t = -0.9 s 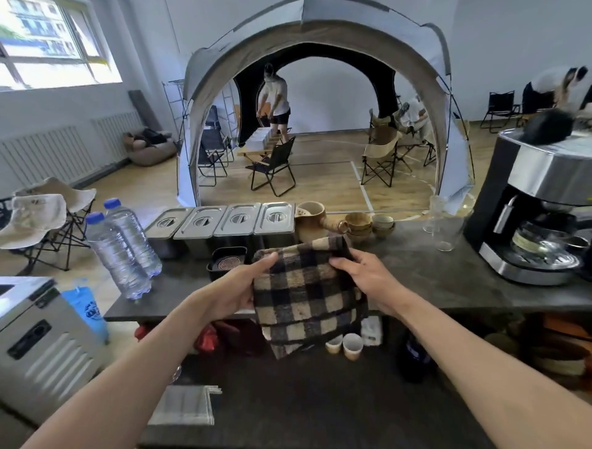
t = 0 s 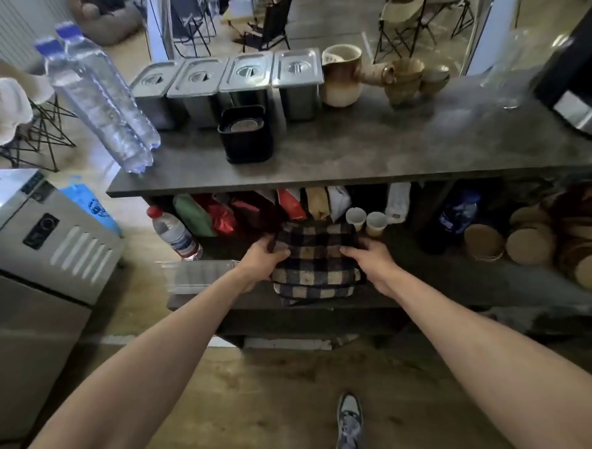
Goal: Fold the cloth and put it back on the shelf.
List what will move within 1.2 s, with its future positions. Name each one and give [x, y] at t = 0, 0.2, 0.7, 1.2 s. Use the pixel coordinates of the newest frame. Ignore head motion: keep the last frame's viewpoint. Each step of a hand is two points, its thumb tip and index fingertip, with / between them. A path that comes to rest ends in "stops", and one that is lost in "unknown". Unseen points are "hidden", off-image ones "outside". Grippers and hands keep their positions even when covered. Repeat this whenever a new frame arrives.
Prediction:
left hand: [289, 250]/[288, 242] [291, 251]/[291, 245] [298, 250]/[288, 232] [315, 261]/[308, 241]
right hand: [339, 246]/[341, 239] [337, 242]/[340, 236] [336, 243]/[345, 224] [323, 257]/[327, 240]

